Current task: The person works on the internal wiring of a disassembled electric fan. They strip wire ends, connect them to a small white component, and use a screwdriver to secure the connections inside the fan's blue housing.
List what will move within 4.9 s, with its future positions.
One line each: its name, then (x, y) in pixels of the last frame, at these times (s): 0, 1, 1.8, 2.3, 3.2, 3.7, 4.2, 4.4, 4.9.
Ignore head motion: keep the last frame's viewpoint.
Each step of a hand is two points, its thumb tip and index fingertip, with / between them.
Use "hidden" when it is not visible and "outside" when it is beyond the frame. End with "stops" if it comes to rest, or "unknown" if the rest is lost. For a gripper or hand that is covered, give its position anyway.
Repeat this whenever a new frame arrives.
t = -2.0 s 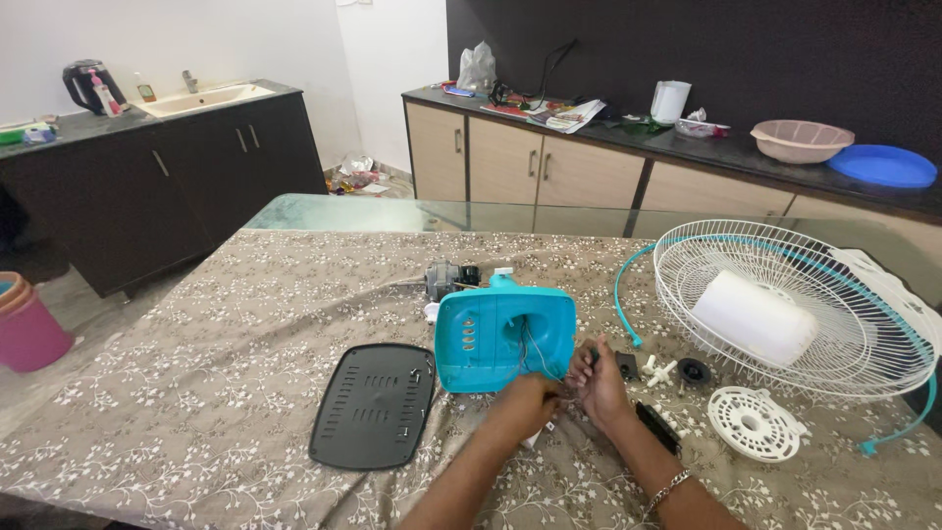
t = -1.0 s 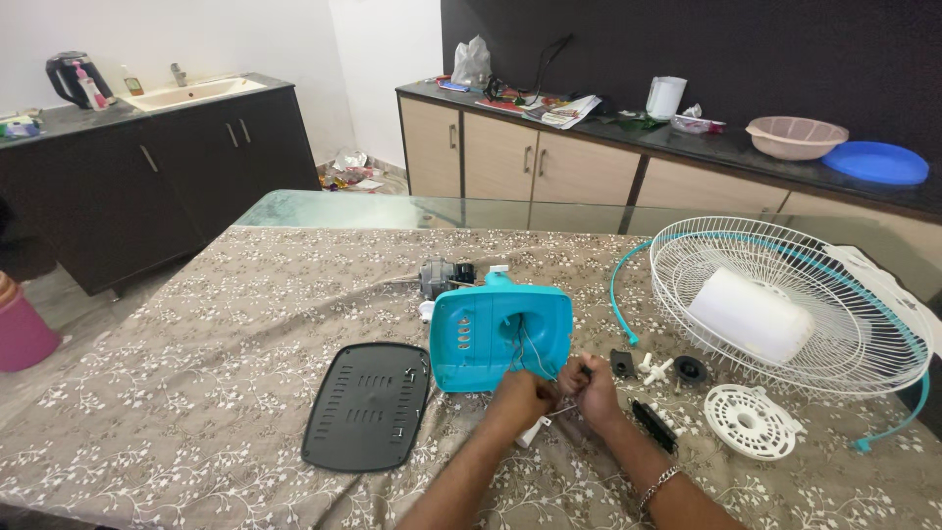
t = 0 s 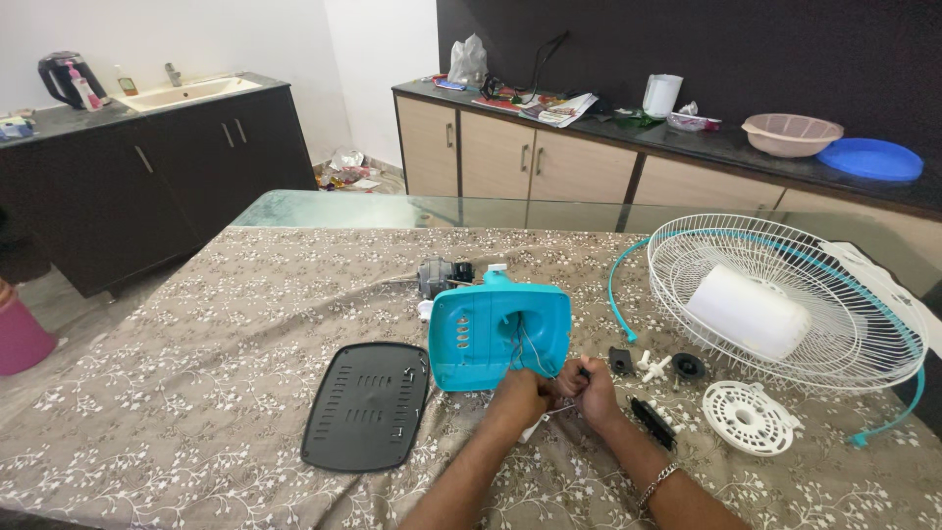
green-handled hand tool: (581, 374) (570, 375) (577, 367) (594, 364) (580, 373) (566, 371) (588, 364) (596, 356) (580, 363)
small white cylindrical capacitor: (530, 430) (537, 427) (532, 429) (529, 430) (531, 431) (530, 432) (528, 433) (529, 431) (525, 408)
left hand: (556, 402)/(550, 393) (547, 403)/(542, 397) (544, 408)/(541, 401) (552, 399)/(550, 389) (548, 400)/(548, 390) (546, 403)/(548, 395) (553, 397)/(550, 389) (554, 395)/(553, 384) (538, 363)/(533, 359)
right hand: (587, 357)/(586, 383) (570, 359)/(575, 385) (586, 350)/(583, 375) (602, 347)/(594, 374) (584, 355)/(582, 380) (566, 354)/(571, 379) (594, 342)/(586, 370) (606, 335)/(591, 357) (553, 360)/(551, 353)

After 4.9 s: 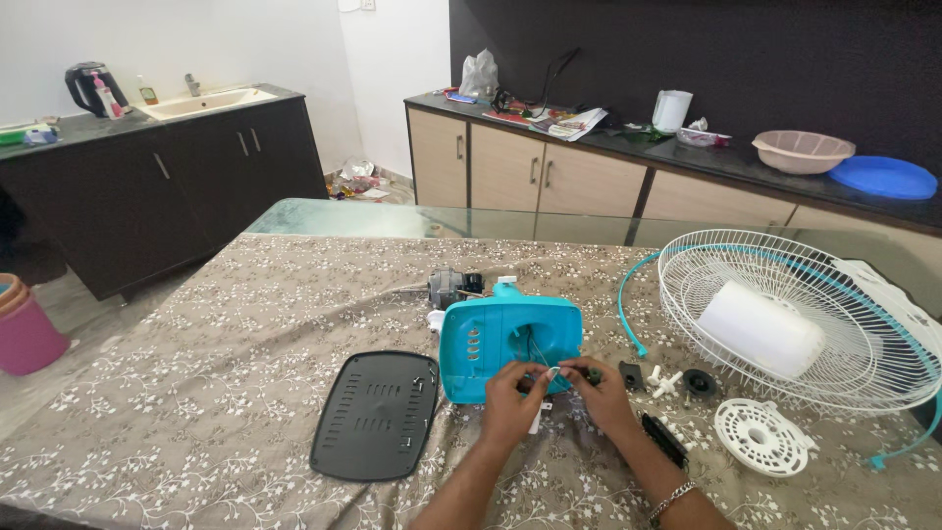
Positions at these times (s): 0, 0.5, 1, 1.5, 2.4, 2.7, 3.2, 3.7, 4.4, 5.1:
small white cylindrical capacitor: (536, 421) (540, 416) (542, 418) (542, 420) (541, 412) (544, 411) (541, 416) (540, 418) (533, 424) (537, 446)
left hand: (550, 376)/(545, 372) (550, 377)/(548, 373) (552, 378)/(552, 376) (554, 380)/(553, 379) (551, 378)/(550, 374) (548, 375)/(551, 371) (556, 391)/(555, 388) (555, 393)/(554, 389) (548, 379)/(548, 378) (564, 415)/(562, 404)
right hand: (565, 373)/(562, 366) (564, 372)/(561, 370) (565, 370)/(557, 370) (567, 371)/(557, 373) (559, 373)/(549, 372) (563, 372)/(555, 368) (567, 381)/(559, 379) (564, 390)/(558, 386) (565, 385)/(565, 369) (611, 353)/(601, 376)

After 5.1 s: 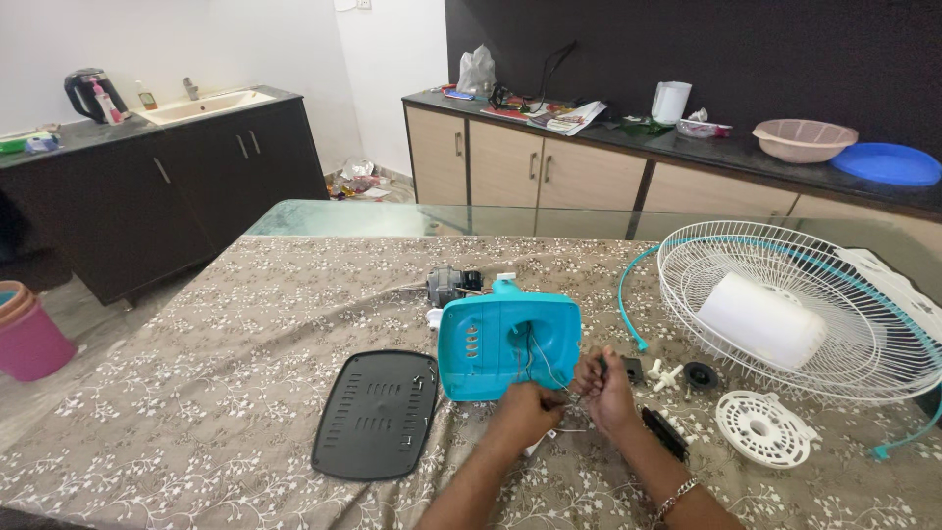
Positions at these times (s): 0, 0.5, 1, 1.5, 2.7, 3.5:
green-handled hand tool: (601, 367) (580, 378) hidden hidden hidden (601, 362)
left hand: (561, 411)/(560, 400) (560, 415)/(559, 406) (559, 410)/(553, 407) (552, 417)/(549, 413) (555, 414)/(549, 406) (553, 392)/(554, 381)
right hand: (608, 347)/(598, 371) (584, 358)/(587, 384) (585, 360)/(587, 385) (587, 362)/(590, 386) (578, 366)/(584, 391) (581, 359)/(579, 358)

